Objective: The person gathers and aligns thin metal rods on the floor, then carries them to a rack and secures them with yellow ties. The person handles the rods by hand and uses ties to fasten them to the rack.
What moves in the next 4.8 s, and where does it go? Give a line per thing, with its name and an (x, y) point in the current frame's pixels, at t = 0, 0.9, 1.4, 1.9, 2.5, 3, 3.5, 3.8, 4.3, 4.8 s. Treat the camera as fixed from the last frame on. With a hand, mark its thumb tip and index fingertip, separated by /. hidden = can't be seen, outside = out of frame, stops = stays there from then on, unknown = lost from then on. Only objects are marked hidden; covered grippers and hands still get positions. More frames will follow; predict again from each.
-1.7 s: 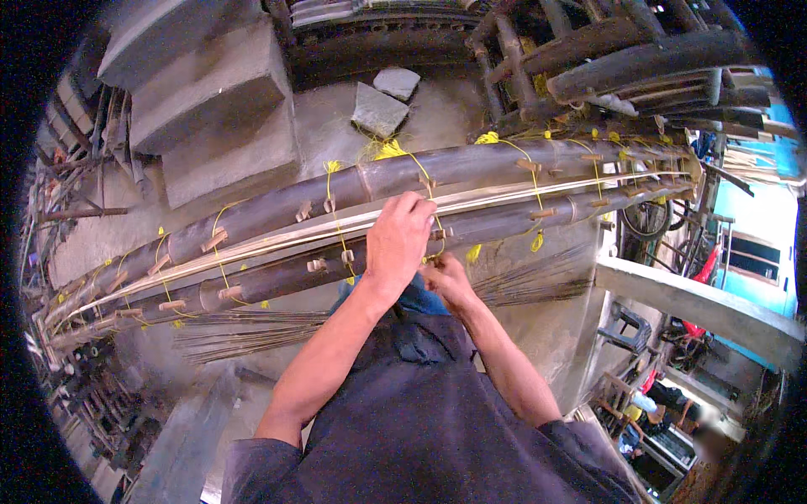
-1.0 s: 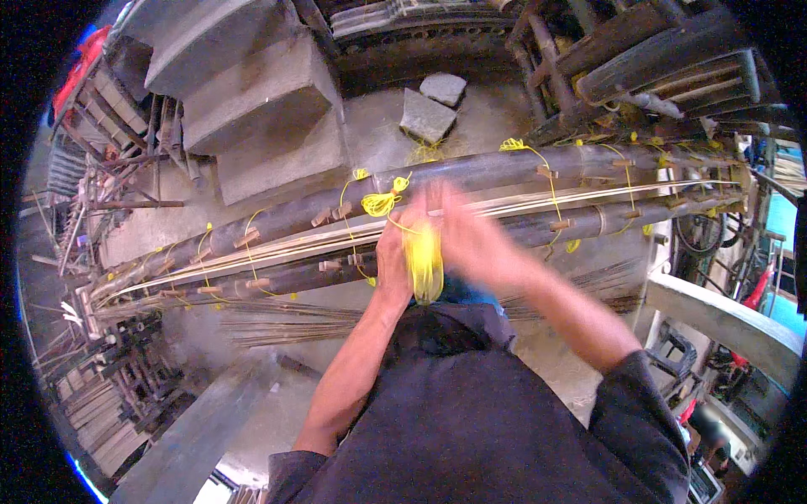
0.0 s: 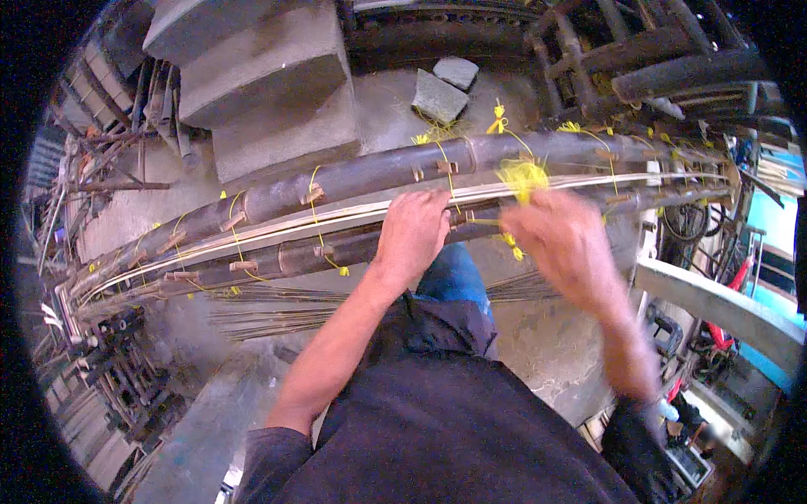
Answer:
yellow cord bundle: (523, 179) (418, 180) (396, 122) (406, 135) stops
yellow cord bundle: (343, 271) (343, 271) (343, 271) (341, 272) (296, 155) (349, 132) (359, 153) stops
yellow cord bundle: hidden hidden hidden hidden (294, 152) (290, 309) (252, 294) (252, 294) (252, 294) hidden
yellow cord bundle: hidden hidden hidden hidden hidden hidden hidden (233, 364) (197, 202) (254, 101)
left hand: (451, 217)/(448, 202) (469, 193)/(465, 203) (350, 89)/(346, 94) (324, 229)/(327, 215) (332, 223)/(330, 217) (326, 129)/(324, 147) (222, 205)/(229, 196) (256, 246)/(257, 229) (253, 239)/(250, 233) (260, 142)/(265, 156)
right hand: (511, 235)/(512, 232) (413, 283)/(406, 275) (401, 269)/(387, 245) (337, 293)/(340, 295) (301, 117)/(313, 141) (318, 313)/(322, 308) (285, 330)/(288, 316) (217, 296)/(218, 293) (213, 210)/(223, 214) (243, 306)/(247, 300)

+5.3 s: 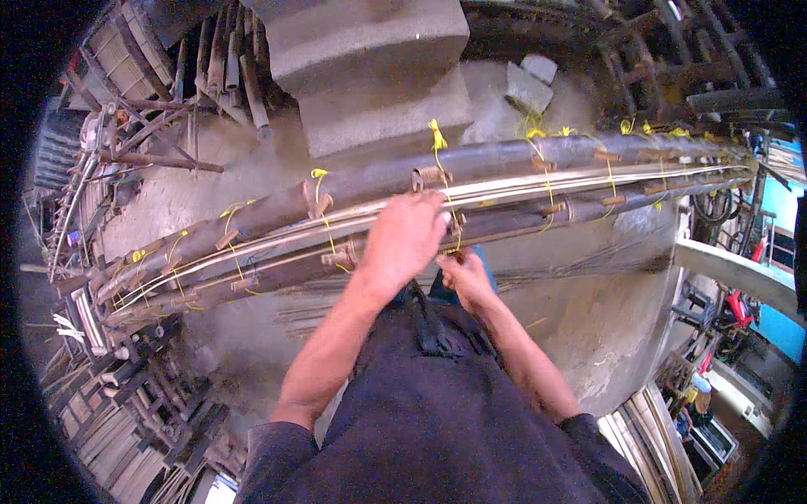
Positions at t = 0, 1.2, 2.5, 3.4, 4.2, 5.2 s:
yellow cord bundle: (449, 253) (424, 112) hidden (415, 146) stops
yellow cord bundle: hidden hidden (244, 210) (314, 137) (252, 194) (252, 194)
yellow cord bundle: hidden hidden hidden hidden (260, 320) (275, 218)
yellow cord bundle: hidden hidden (183, 235) (183, 235) (183, 235) (241, 336)
left hand: (445, 216)/(441, 199) (419, 118)/(418, 134) (333, 225)/(326, 223) (306, 130)/(312, 139) (247, 253)/(248, 243) (234, 188)/(232, 210)
right hand: (441, 257)/(435, 255) (416, 294)/(418, 294) (249, 162)/(247, 160) (371, 233)/(352, 215) (267, 325)/(272, 314) (246, 326)/(251, 321)

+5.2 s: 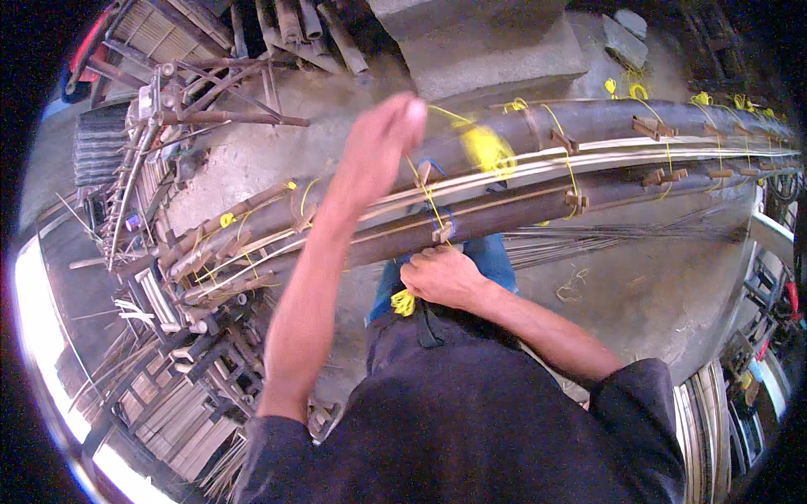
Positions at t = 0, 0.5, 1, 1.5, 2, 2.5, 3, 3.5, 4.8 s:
yellow cord bundle: (485, 147) (432, 142) (385, 140) (385, 140) (385, 140) hidden hidden hidden hidden
yellow cord bundle: (403, 302) (408, 292) (412, 280) (418, 265) hidden hidden hidden hidden hidden
yellow cord bundle: hidden hidden (212, 277) (259, 242) (328, 116) (245, 217) hidden hidden hidden
yellow cord bundle: (291, 185) (291, 185) (291, 185) (332, 295) (332, 289) hidden hidden hidden hidden
yellow cord bundle: hidden hidden hidden hidden hidden (253, 321) (238, 240) (235, 152) (259, 206)
yellow cord bundle: hidden hidden hidden (252, 214) (241, 213) (230, 213) (220, 212) (282, 292) hidden
left hand: (422, 107)/(411, 139) (288, 175)/(291, 165) (321, 215)/(318, 213) (326, 233)/(321, 229) (314, 137)/(324, 145) (256, 270)/(255, 257) (268, 261)/(262, 258) (225, 175)/(235, 195) (227, 275)/(230, 274)
right hand: (410, 289)/(415, 282) (409, 323)/(412, 309) (241, 298)/(241, 288) (330, 310)/(341, 305) (342, 309)/(328, 299) (243, 325)/(242, 317) (199, 192)/(213, 205) (292, 309)/(301, 309) (162, 293)/(181, 296)

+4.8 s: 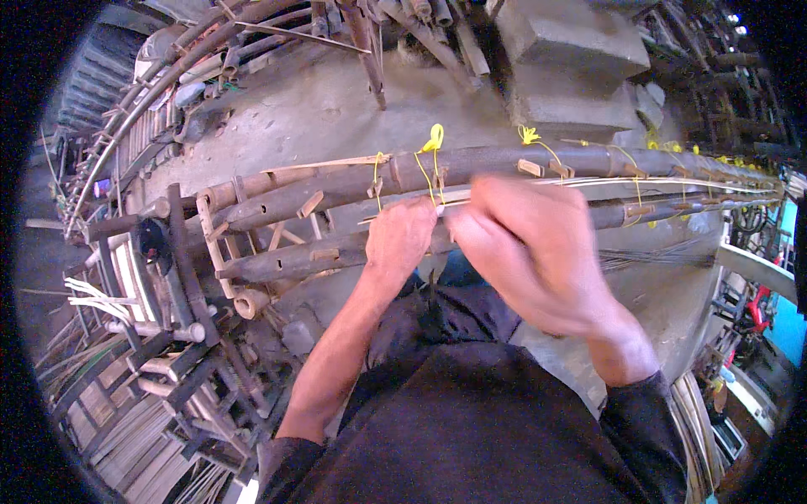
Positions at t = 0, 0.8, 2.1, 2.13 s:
yellow cord bundle: hidden (473, 86) (429, 133) (429, 133)
yellow cord bundle: (434, 136) (390, 277) hidden hidden
yellow cord bundle: hidden hidden (352, 354) (346, 322)
left hand: (437, 211)/(430, 213) (458, 107)/(436, 125) (385, 231)/(382, 222) (387, 231)/(385, 221)
right hand: (437, 169)/(461, 198) (421, 301)/(429, 299) (364, 292)/(378, 296) (365, 294)/(378, 297)

